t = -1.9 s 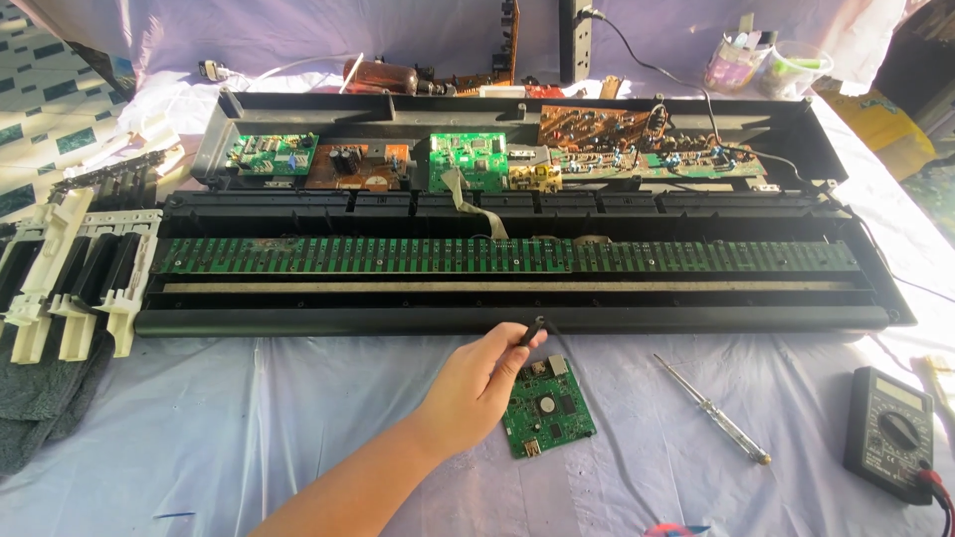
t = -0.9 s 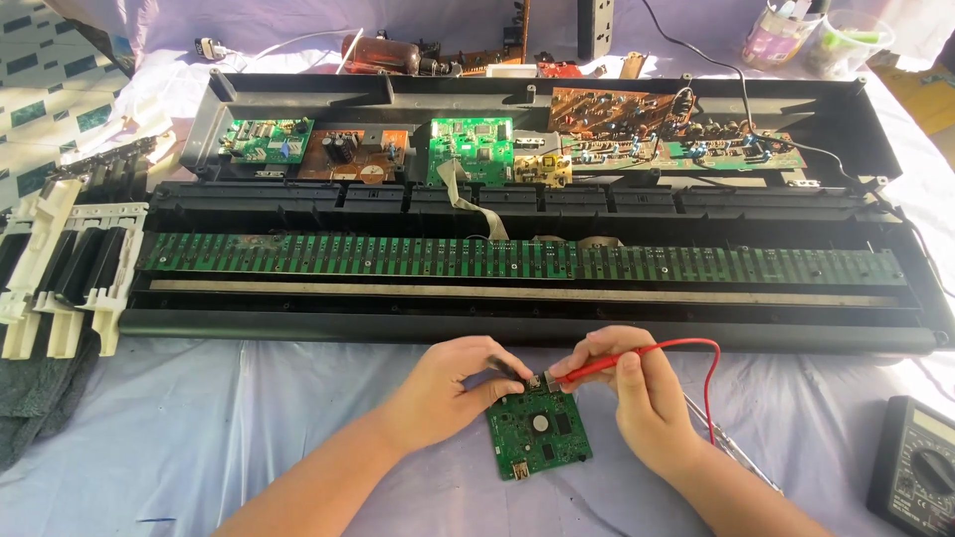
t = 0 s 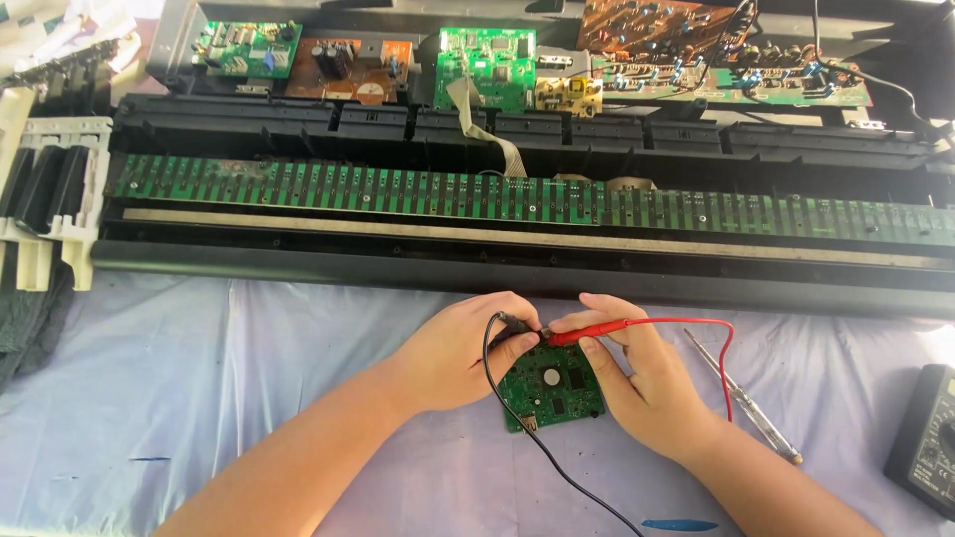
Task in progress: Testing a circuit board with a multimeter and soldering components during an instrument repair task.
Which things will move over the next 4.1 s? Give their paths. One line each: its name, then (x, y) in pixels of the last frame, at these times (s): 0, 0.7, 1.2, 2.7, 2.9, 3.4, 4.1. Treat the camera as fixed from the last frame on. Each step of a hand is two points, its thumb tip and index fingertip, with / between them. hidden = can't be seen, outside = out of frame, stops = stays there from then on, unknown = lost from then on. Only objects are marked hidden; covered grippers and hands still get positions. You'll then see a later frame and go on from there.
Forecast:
red multimeter probe: (588, 331) (586, 342) (585, 344) (585, 348) (585, 348) (584, 362) (585, 357)
right hand: (592, 340)/(577, 316) (588, 348)/(575, 323) (584, 350)/(572, 323) (580, 354)/(563, 337) (579, 354)/(560, 338) (573, 365)/(559, 361) (579, 360)/(565, 356)

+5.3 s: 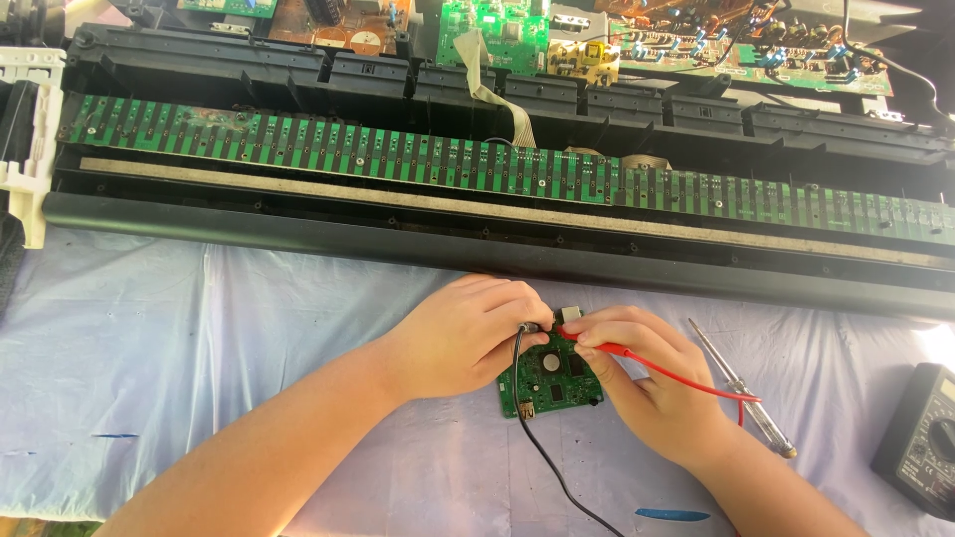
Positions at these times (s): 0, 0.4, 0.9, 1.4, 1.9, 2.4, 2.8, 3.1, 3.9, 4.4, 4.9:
black multimeter probe: (530, 328) (529, 328) (532, 337) (531, 335) (530, 339) (526, 335) (532, 341) (531, 349) stops
left hand: (534, 331)/(548, 325) (542, 339)/(546, 328) (515, 332)/(543, 331) (545, 343)/(550, 330) (536, 341)/(547, 331) (545, 346)/(549, 331) (547, 351)/(548, 335) (543, 347)/(551, 340) stops
right hand: (589, 345)/(583, 349) (591, 349)/(585, 350) (581, 345)/(572, 344) (586, 349)/(574, 334) (577, 349)/(568, 334) (582, 345)/(573, 332) (581, 348)/(572, 333) (582, 349)/(570, 336) stops

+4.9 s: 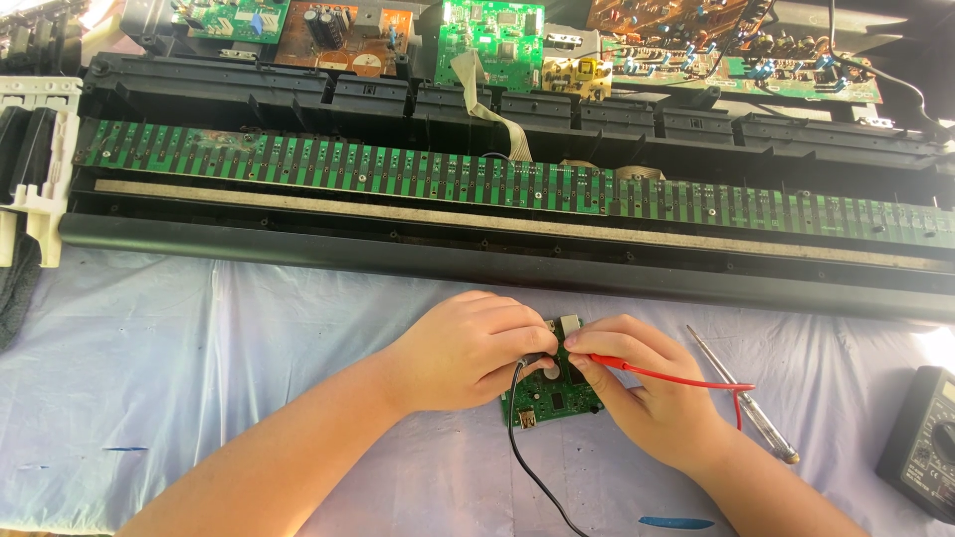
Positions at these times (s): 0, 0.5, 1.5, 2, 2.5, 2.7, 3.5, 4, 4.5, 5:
black multimeter probe: (531, 358) (532, 357) (544, 353) (528, 325) (523, 323) (519, 320) (530, 355) (532, 362) (527, 370) (529, 375)
red multimeter probe: (603, 359) (599, 357) (608, 328) (612, 320) (609, 338) (612, 334) (637, 334) stops
left hand: (539, 354)/(550, 347) (551, 364)/(549, 352) (557, 352)/(560, 343) (534, 333)/(557, 326) (539, 326)/(550, 323) (537, 320)/(546, 322) (556, 361)/(567, 356) (560, 365)/(567, 358) (559, 367)/(567, 362) (557, 370)/(563, 367)
right hand: (583, 357)/(572, 350) (580, 357)/(569, 348) (585, 338)/(572, 321) (595, 324)/(579, 325) (573, 340)/(566, 333) (581, 335)/(576, 332) (602, 321)/(600, 326) (602, 322)/(607, 335) stops

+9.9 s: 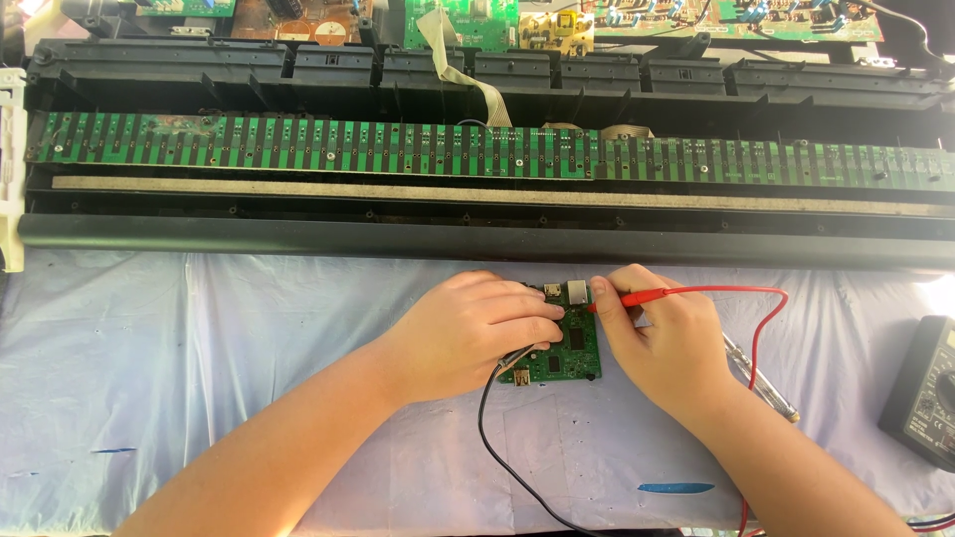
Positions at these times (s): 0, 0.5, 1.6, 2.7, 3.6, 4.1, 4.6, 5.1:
red multimeter probe: (634, 298) (634, 298) (636, 297) (637, 293) (638, 275) (633, 273) (630, 262) (635, 277)
right hand: (602, 286)/(609, 308) (600, 284)/(606, 305) (602, 285)/(606, 303) (606, 283)/(612, 305) (612, 267)/(608, 298) (606, 270)/(604, 298) (603, 259)/(604, 291) (608, 272)/(609, 296)

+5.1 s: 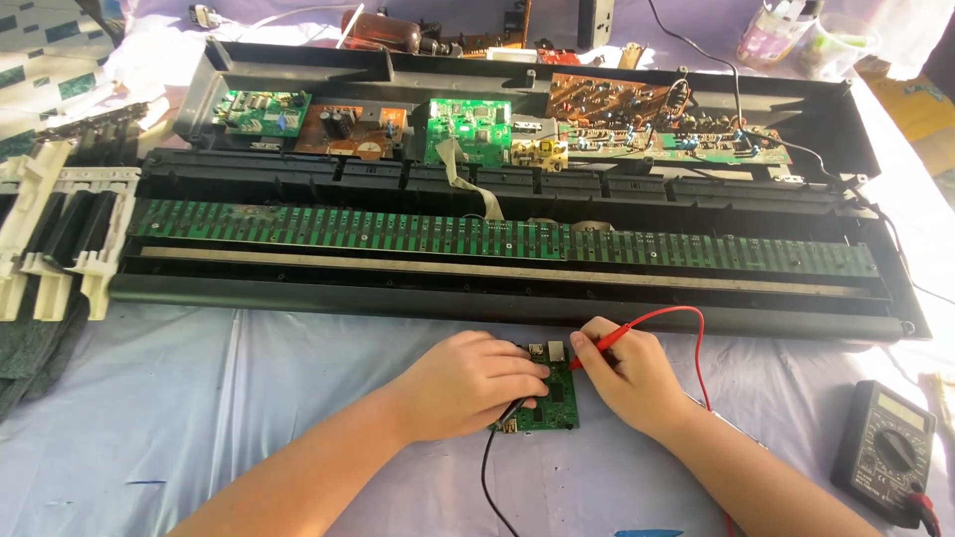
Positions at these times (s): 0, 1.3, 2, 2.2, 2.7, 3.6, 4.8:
black multimeter probe: (510, 409) (511, 424) (511, 423) (511, 423) (510, 424) (507, 406) (500, 347)
red multimeter probe: (603, 343) (605, 362) (604, 366) (604, 365) (603, 367) (604, 349) (586, 373)
left hand: (537, 402)/(537, 393) (531, 400)/(544, 402) (530, 400)/(543, 402) (529, 401)/(543, 402) (528, 402)/(542, 403) (533, 401)/(547, 392) (513, 354)/(519, 340)
right hand: (580, 338)/(582, 359) (575, 356)/(577, 370) (574, 357)/(574, 366) (574, 356)/(574, 368) (573, 357)/(576, 369) (577, 345)/(584, 374) (555, 369)/(551, 358)

